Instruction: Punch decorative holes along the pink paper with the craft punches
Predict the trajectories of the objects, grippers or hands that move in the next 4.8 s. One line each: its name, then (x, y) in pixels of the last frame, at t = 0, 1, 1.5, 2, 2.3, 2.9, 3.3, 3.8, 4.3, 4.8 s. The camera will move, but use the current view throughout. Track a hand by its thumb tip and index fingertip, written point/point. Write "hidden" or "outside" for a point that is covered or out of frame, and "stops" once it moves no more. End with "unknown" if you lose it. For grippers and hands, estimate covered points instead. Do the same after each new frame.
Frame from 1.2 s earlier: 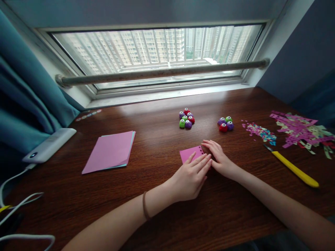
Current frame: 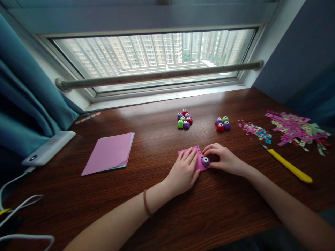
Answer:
purple craft punch: (205, 161) (217, 139) stops
right hand: (208, 164)/(204, 159) (217, 142)/(219, 137) (209, 154)/(211, 155) (210, 160)/(209, 162) (209, 160)/(209, 161) (208, 160)/(209, 160) (209, 158)/(210, 160) (211, 152)/(212, 154) (217, 141)/(215, 138) (249, 125)/(246, 124)

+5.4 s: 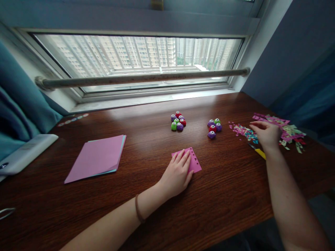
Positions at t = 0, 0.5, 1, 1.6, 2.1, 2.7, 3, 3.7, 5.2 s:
purple craft punch: (180, 127) (180, 127) (180, 127) (180, 127) (180, 127) (188, 134) (200, 151) (204, 152) (203, 158)
right hand: (251, 124)/(251, 123) (248, 130)/(244, 126) unknown

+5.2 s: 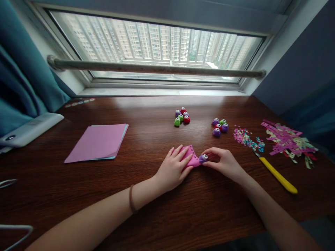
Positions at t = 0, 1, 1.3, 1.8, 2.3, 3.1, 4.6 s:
pink paper square with punched holes: (191, 157) (188, 156) (188, 157) (188, 157) (187, 157) (184, 153) hidden
left hand: (192, 168)/(194, 155) (193, 169)/(193, 153) (191, 166)/(193, 153) (192, 166)/(193, 153) (192, 166)/(192, 153) (195, 175)/(204, 161) unknown
right hand: (203, 163)/(202, 157) (202, 165)/(199, 155) (201, 166)/(198, 155) (202, 165)/(197, 156) (201, 166)/(196, 156) (200, 158)/(197, 143) (199, 157)/(194, 146)

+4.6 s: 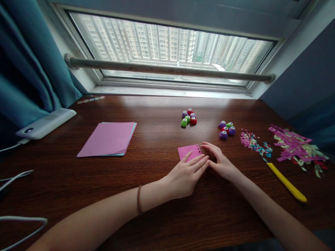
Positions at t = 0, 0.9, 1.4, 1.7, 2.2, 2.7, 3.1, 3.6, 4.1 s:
pink paper square with punched holes: hidden (190, 153) (192, 157) (193, 156) (195, 157) (192, 158) (193, 162) stops
purple craft punch: hidden hidden (206, 163) (206, 163) (216, 149) (221, 140) stops
right hand: (206, 158)/(201, 147) (205, 159)/(202, 149) (209, 165)/(206, 152) (209, 167)/(206, 160) (216, 153)/(217, 147) (222, 143)/(226, 139) (208, 160)/(210, 160) (207, 163)/(209, 164) (208, 163)/(209, 164)

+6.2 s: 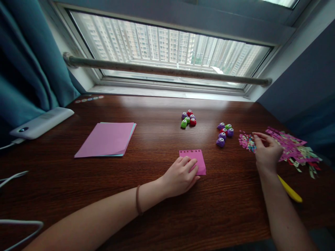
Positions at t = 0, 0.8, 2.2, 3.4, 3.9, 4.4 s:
purple craft punch: (220, 142) (229, 139) stops
red craft punch: (193, 122) (193, 122) (192, 123) (208, 151) (209, 149) (210, 149)
left hand: (198, 177)/(197, 170) (198, 177)/(197, 169) (193, 166)/(185, 150) (190, 167)/(186, 152) (188, 153)/(184, 149) (188, 153)/(184, 150)

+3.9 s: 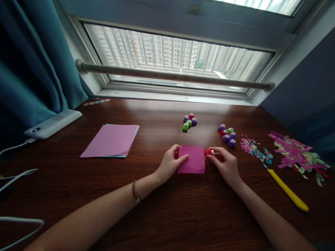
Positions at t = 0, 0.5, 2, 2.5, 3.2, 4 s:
pink paper square with punched holes: (192, 160) (192, 161) (195, 169) (197, 168) stops
red craft punch: (210, 152) (211, 152) (204, 157) stops
left hand: (189, 155)/(186, 151) (189, 155)/(185, 152) (191, 167)/(189, 151) (195, 174)/(195, 164) (196, 175)/(195, 163) (197, 176)/(198, 166)
right hand: (208, 156)/(210, 150) (208, 156)/(211, 150) (204, 161)/(204, 156) (205, 161)/(205, 157) stops

